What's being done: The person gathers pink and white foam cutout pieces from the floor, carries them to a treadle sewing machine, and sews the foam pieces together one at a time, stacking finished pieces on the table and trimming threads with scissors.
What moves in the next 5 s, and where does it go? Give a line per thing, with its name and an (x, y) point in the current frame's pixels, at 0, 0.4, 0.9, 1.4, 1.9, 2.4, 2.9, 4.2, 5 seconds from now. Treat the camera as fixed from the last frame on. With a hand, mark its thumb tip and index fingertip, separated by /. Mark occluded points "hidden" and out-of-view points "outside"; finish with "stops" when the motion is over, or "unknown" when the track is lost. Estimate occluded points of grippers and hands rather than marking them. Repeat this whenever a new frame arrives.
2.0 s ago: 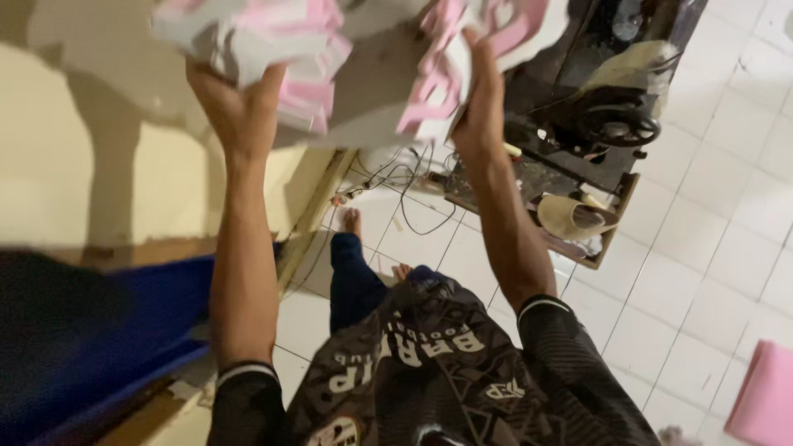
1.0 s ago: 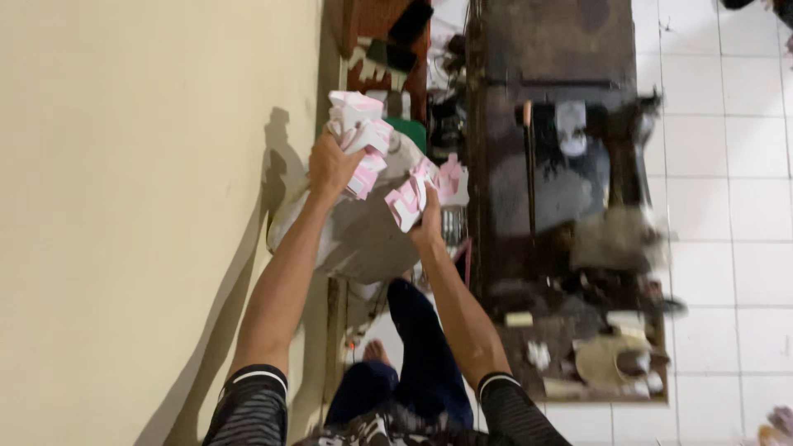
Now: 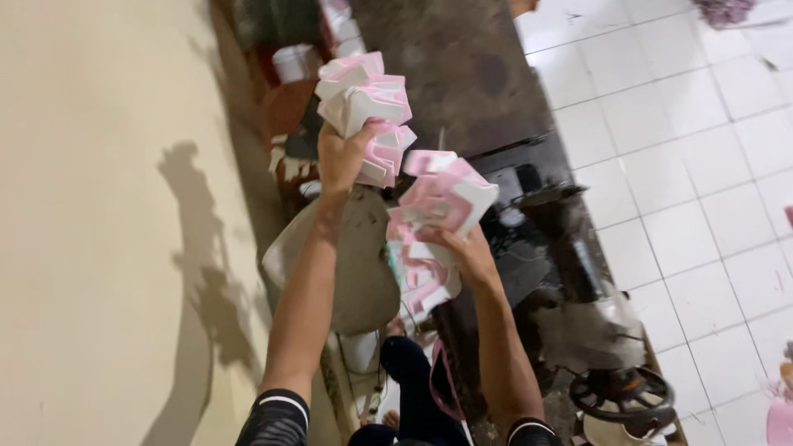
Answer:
stack of pink and white foam cutouts: (367, 114) (441, 103) (445, 99) (439, 106) (455, 90) (464, 77) (451, 35) (434, 12) (434, 12)
stack of pink and white foam cutouts: (436, 223) (470, 172) (469, 164) (462, 168) (466, 171) (475, 166) (468, 109) (453, 127) (457, 120)
red-handled scissors: hidden (504, 159) (504, 159) (504, 159) (504, 159) (504, 159) (504, 159) (530, 112) (489, 220)
left hand: (381, 123)/(372, 108) (455, 114)/(423, 89) (452, 117)/(426, 91) (439, 124)/(417, 102) (444, 105)/(438, 79) (453, 100)/(461, 70) (441, 57)/(444, 14) (488, 126)/(508, 114) (432, 34)/outside
right hand: (425, 230)/(426, 203) (451, 172)/(489, 148) (457, 162)/(480, 148) (453, 172)/(471, 155) (454, 175)/(473, 163) (463, 172)/(489, 162) (465, 104)/(512, 99) (519, 126)/(532, 113) (493, 146)/(521, 146)

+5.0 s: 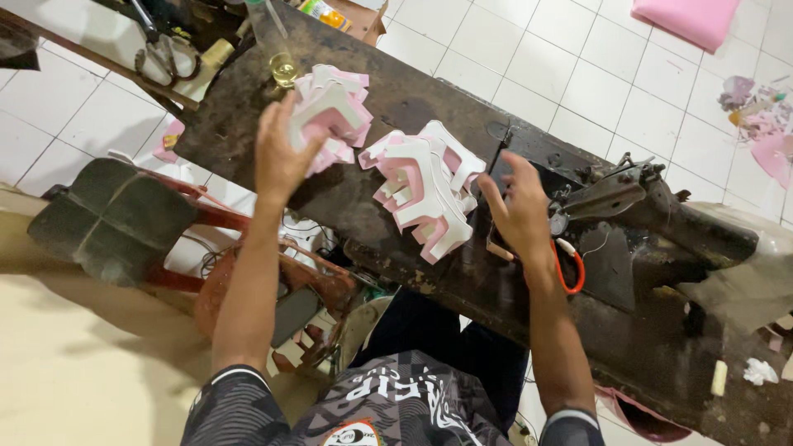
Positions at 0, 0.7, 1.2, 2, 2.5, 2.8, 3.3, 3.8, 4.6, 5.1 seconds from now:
stack of pink and white foam cutouts: (330, 115) (341, 112) (349, 86) (338, 95) stops
stack of pink and white foam cutouts: (425, 186) (413, 187) (369, 148) stops
left hand: (325, 130)/(290, 92) (338, 137)/(312, 97) (354, 104)/(332, 57) (442, 237)/(443, 231) (506, 262)/(510, 255) (496, 236)/(498, 212) (488, 248)/(490, 219) (503, 254)/(509, 225) (541, 298)/(570, 274) (579, 407)/(612, 412)
right hand: (484, 181)/(507, 159) (400, 206)/(448, 157) (403, 168)/(368, 103) (502, 286)/(526, 268) (534, 303)/(546, 296) (555, 277)/(560, 273) (536, 291)/(544, 284) (550, 289)/(564, 280) (548, 298)/(563, 287) (581, 414)/(579, 411)

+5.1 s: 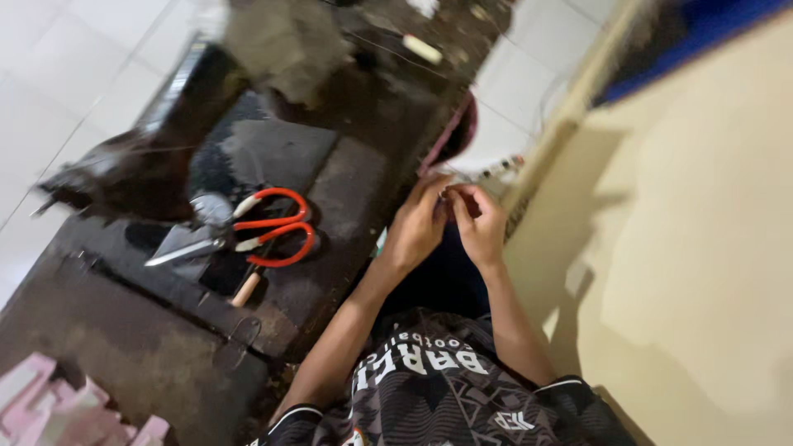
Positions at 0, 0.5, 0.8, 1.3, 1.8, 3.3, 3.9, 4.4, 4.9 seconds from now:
red-handled scissors: (245, 233) (245, 233) (245, 233) (245, 233) (245, 233) (333, 153) (342, 148) stops
left hand: (441, 203)/(448, 174) (439, 215)/(436, 194) (436, 223)/(431, 219) (445, 193)/(448, 177) (444, 215)/(431, 189) (263, 241)/(197, 239) (225, 242)/(198, 239) (225, 235)/(221, 236) (266, 248)/(265, 246)
right hand: (452, 193)/(450, 190) (423, 200)/(433, 185) (411, 223)/(416, 231) (417, 211)/(420, 224) (448, 201)/(456, 207) (359, 160)/(348, 152) (227, 217)/(219, 188) (229, 190)/(236, 181) (271, 187)/(268, 188)

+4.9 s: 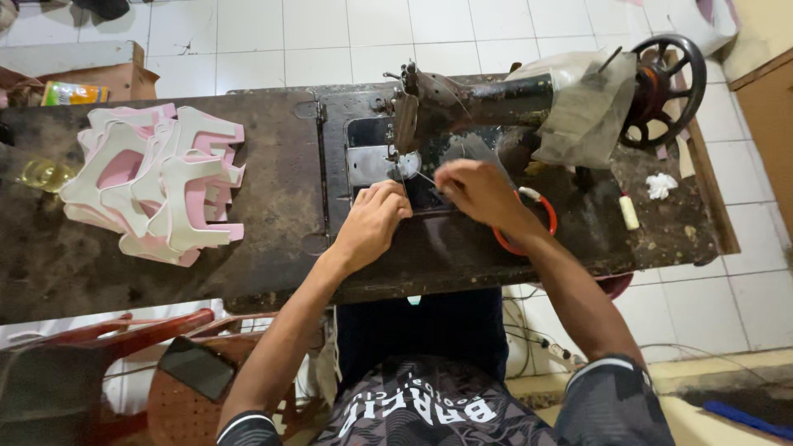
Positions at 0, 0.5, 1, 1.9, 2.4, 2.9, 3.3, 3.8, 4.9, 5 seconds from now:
beige shoe upper: (669, 105) (669, 105) (669, 105) (680, 173) (605, 126) (702, 15) (785, 29) (647, 73) (676, 78) (676, 78)
pile of white and mauve strips: (678, 129) (678, 129) (678, 129) (678, 129) (631, 91) (638, 128) (670, 160) stops
left hand: (404, 213)/(405, 212) (398, 222)/(405, 218) (451, 235)/(457, 219) (654, 211)/(656, 176) (571, 173)/(566, 156) (680, 37)/(668, 30) (756, 63)/(761, 49) (612, 162)/(627, 108) (465, 208)/(475, 193) (464, 212)/(475, 196)
right hand: (445, 186)/(442, 184) (434, 226)/(431, 225) (499, 242)/(496, 232) (637, 219)/(654, 209) (599, 100)/(641, 48) (608, 141)/(630, 102) (738, 107)/(774, 72) (656, 90)/(678, 62) (606, 190)/(626, 178) (616, 202)/(636, 195)

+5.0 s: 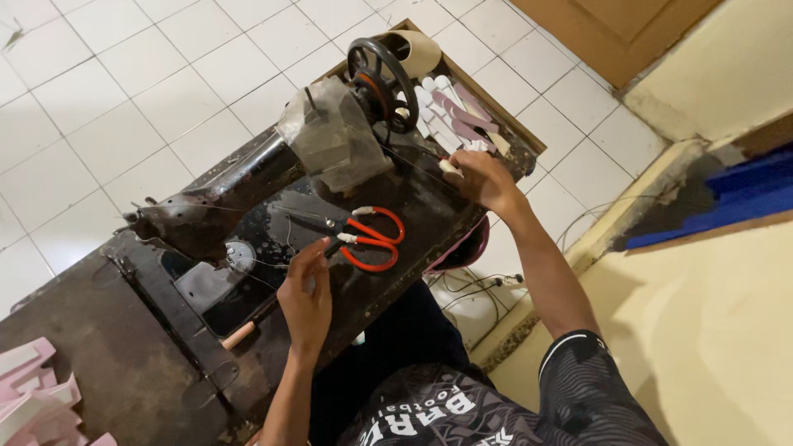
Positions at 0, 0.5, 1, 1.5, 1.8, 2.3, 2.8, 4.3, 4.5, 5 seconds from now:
pile of white and mauve strips: (454, 116) (454, 116) (452, 117) (454, 118) (455, 136) stops
narrow pink and white strip: hidden hidden hidden hidden hidden hidden hidden (268, 302) (231, 330) (160, 368)
left hand: (323, 262)/(321, 244) (324, 261)/(321, 245) (326, 263)/(324, 246) (330, 265)/(326, 248) (328, 267)/(324, 248) (325, 265)/(321, 249) (324, 264)/(320, 248) (273, 285)/(276, 275) (241, 310)/(245, 301) (183, 336)/(184, 334)
right hand: (441, 167)/(451, 153) (403, 97)/(404, 97) (422, 134)/(420, 115) (465, 143)/(478, 123) (473, 163)/(479, 151) (454, 69)/(455, 53) (413, 73)/(424, 64) (287, 283)/(272, 271) (245, 306)/(232, 300) (185, 348)/(172, 336)

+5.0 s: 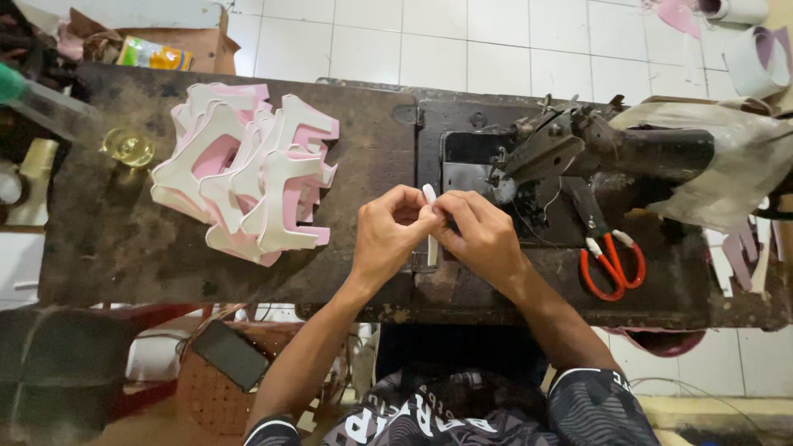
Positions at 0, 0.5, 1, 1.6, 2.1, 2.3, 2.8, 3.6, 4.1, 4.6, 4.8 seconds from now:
narrow pink and white strip: (431, 224) (476, 262) (532, 254) (476, 280) (464, 241) (462, 228) (462, 228) (462, 228) (462, 228) (462, 228) hidden
single pink and white foam cutout: (287, 201) (287, 201) (287, 201) (287, 201) (290, 194) (339, 206) (512, 266) (504, 229) (489, 249) (527, 242) (455, 240)
left hand: (433, 210)/(428, 208) (472, 243)/(462, 239) (517, 238)/(517, 200) (452, 265)/(446, 242) (277, 179)/(245, 147) (340, 204)/(322, 184) (502, 247)/(505, 238) (525, 260)/(494, 222) (509, 228)/(507, 224) (521, 245)/(512, 216) (419, 212)/(424, 203)
right hand: (429, 220)/(442, 205) (582, 244)/(593, 237) outside (461, 265)/(458, 241) (466, 239)/(468, 205) (465, 242)/(476, 201) (511, 232)/(508, 220) (534, 227)/(531, 200) (518, 245)/(509, 229) (508, 248)/(512, 228) (496, 240)/(515, 206)

